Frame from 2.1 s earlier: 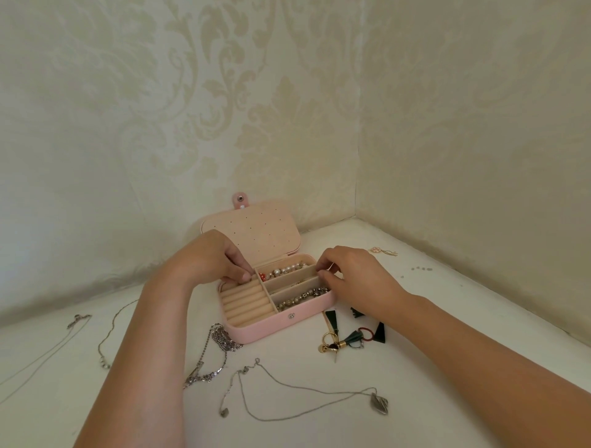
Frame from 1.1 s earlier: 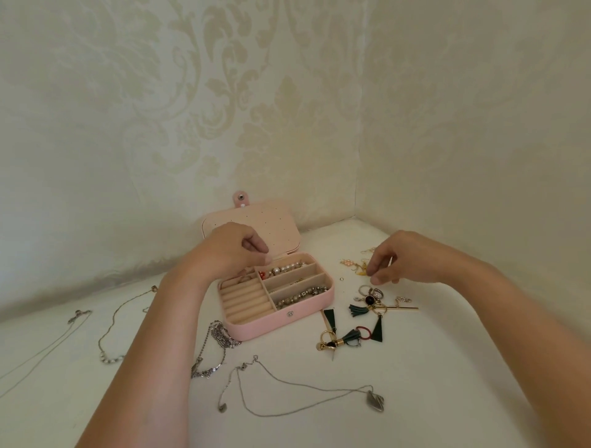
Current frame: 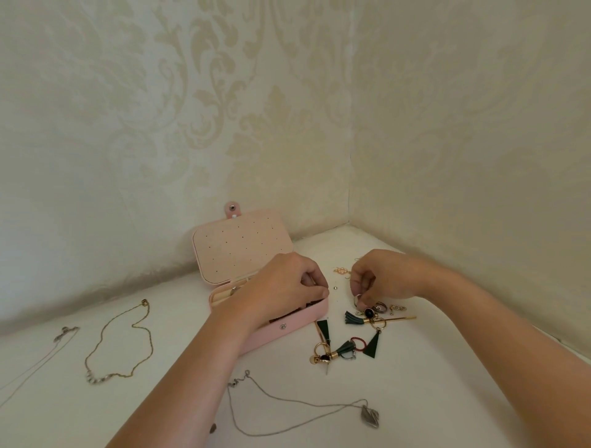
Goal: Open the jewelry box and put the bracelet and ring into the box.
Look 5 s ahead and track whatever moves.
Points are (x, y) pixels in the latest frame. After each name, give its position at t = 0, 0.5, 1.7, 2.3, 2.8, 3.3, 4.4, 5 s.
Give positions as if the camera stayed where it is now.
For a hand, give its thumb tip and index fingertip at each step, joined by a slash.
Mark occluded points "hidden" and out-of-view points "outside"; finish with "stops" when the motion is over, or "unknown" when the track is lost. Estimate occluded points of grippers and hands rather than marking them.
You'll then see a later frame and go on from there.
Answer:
thin silver ring: (358, 301) (314, 253) (235, 276) (228, 290) (224, 299) (225, 300) hidden hidden
dark metal ring: (380, 308) (380, 308) hidden hidden hidden hidden (377, 308) (317, 260)
left hand: (329, 291)/(330, 289) (319, 260)/(313, 260) (239, 272)/(234, 281) (228, 288)/(230, 296) (224, 296)/(228, 300) (229, 302)/(230, 301) (321, 291)/(307, 299) (320, 264)/(318, 255)
right hand: (354, 311)/(353, 298) (317, 255)/(307, 249) (299, 270)/(298, 251) (302, 282)/(300, 266) (302, 282)/(300, 267) (302, 282)/(300, 267) (377, 317)/(374, 306) (315, 269)/(316, 262)

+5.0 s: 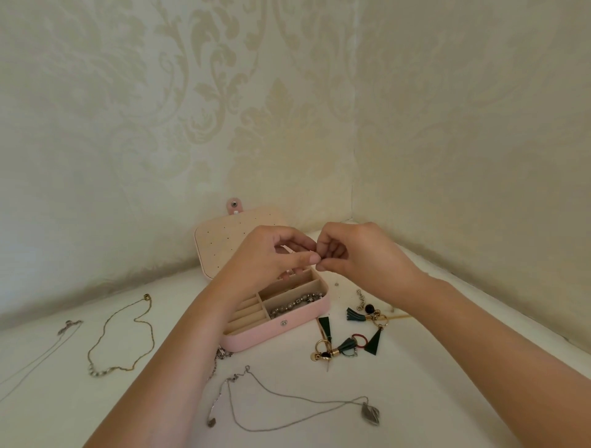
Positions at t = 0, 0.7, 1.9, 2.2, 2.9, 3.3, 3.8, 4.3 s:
dark metal ring: (318, 256) (256, 268) (246, 296) (245, 297) (246, 298) hidden hidden hidden
green tassel earring: (374, 320) (374, 320) (374, 320) (374, 320) (374, 320) (375, 321) (393, 338) (433, 333)
left hand: (321, 260)/(319, 250) (262, 266)/(256, 267) (251, 293)/(250, 295) (249, 297)/(252, 295) (248, 299)/(252, 294) (318, 278)/(309, 287) (334, 283)/(340, 283) (346, 296)/(352, 295)
right hand: (316, 265)/(318, 258) (308, 275)/(302, 273) (311, 277)/(305, 274) (311, 277)/(305, 274) (369, 295)/(368, 288) (374, 332)/(375, 317) (398, 331)/(390, 327) (437, 321)/(429, 323)

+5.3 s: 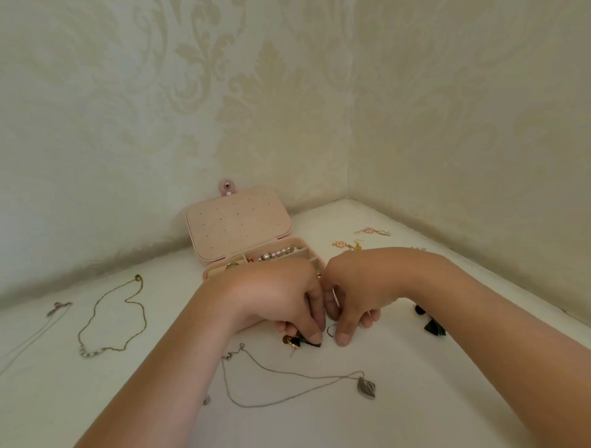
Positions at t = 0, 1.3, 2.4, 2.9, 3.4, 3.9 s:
silver band ring: (332, 331) (293, 218) (226, 286) (227, 294) stops
red ring: (352, 316) (352, 316) (332, 311) (331, 314) (326, 318) (329, 324)
left hand: (324, 341)/(323, 331) (292, 218)/(293, 220) (236, 286)/(232, 282) (235, 298)/(230, 291) (233, 296)/(224, 290) (238, 297)/(217, 284)
right hand: (333, 346)/(334, 320) (290, 217)/(291, 217) (324, 302)/(334, 303) (326, 313)/(326, 310) (312, 318)/(323, 309) (323, 322)/(324, 324)

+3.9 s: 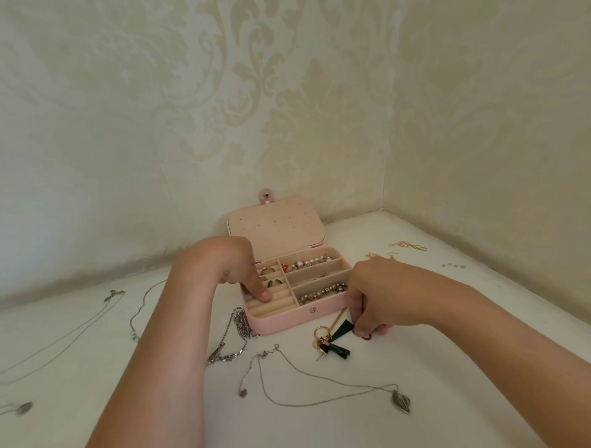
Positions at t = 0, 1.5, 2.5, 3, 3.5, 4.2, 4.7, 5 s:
pink jewelry box: (290, 275) (279, 286) stops
red ring: (366, 333) (307, 285) (278, 298) (282, 302) (281, 300) (284, 300) (281, 302) (284, 295)
left hand: (274, 299)/(253, 286) (277, 299)/(276, 289) (290, 326)/(275, 302) (290, 326)/(275, 305) (291, 325)/(276, 303) (290, 329)/(276, 303) (292, 323)/(275, 291) (284, 307)/(270, 291)
right hand: (357, 331)/(358, 334) (306, 296)/(304, 285) (278, 299)/(268, 287) (288, 291)/(266, 288) (277, 289)/(270, 282) (285, 292)/(281, 296) (277, 303)/(277, 292) (284, 291)/(289, 286)

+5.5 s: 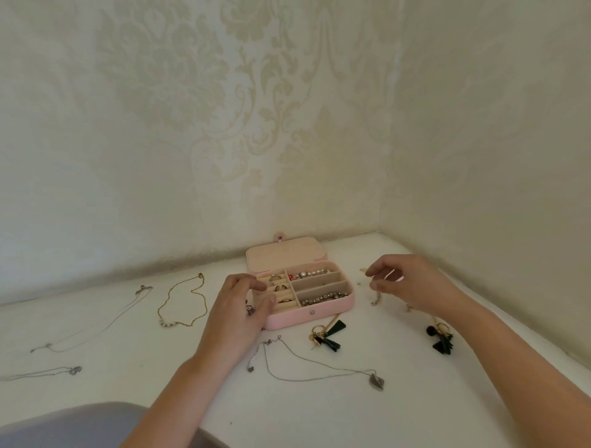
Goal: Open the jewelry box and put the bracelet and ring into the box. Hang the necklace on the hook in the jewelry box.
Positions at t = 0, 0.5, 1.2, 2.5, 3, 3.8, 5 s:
pink jewelry box: (296, 285) (296, 284) (300, 275) (303, 267) (304, 269) (287, 268) (289, 266)
thick silver chain necklace: hidden (244, 328) (244, 328) (244, 328) (244, 328) (244, 328) (229, 343)
left hand: (272, 294)/(268, 287) (267, 262)/(260, 271) (254, 256)/(262, 260) (280, 229)/(277, 228) (280, 229)/(277, 234) (244, 237)/(244, 243) (195, 383)/(195, 370)
right hand: (370, 282)/(367, 278) (347, 306)/(346, 297) (343, 299)/(352, 293) (302, 216)/(298, 228) (303, 241)/(303, 241) (316, 283)/(319, 264) (314, 292)/(316, 271)

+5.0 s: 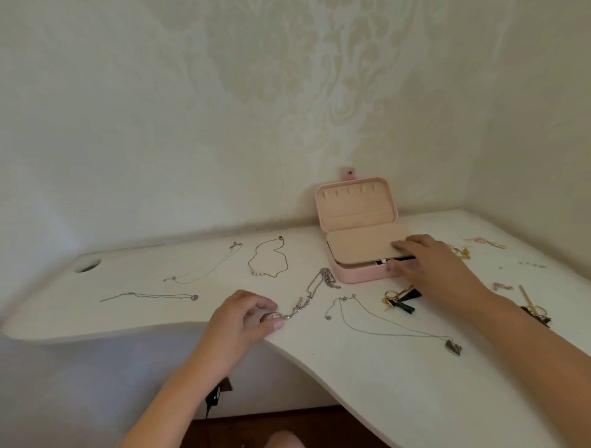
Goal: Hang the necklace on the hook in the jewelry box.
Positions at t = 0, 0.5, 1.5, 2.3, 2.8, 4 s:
thick silver chain necklace: (307, 295) (306, 292) (268, 248) (294, 206) (310, 221) (358, 161)
left hand: (282, 320)/(281, 310) (280, 310)/(279, 313) (199, 228)/(177, 245) (174, 223)/(166, 221) (222, 171)/(221, 180) (323, 189)/(329, 188)
right hand: (389, 260)/(391, 241) (350, 267)/(344, 253) (326, 227)/(347, 254) (430, 183)/(428, 191) (413, 143)/(403, 138) (377, 143)/(376, 150)

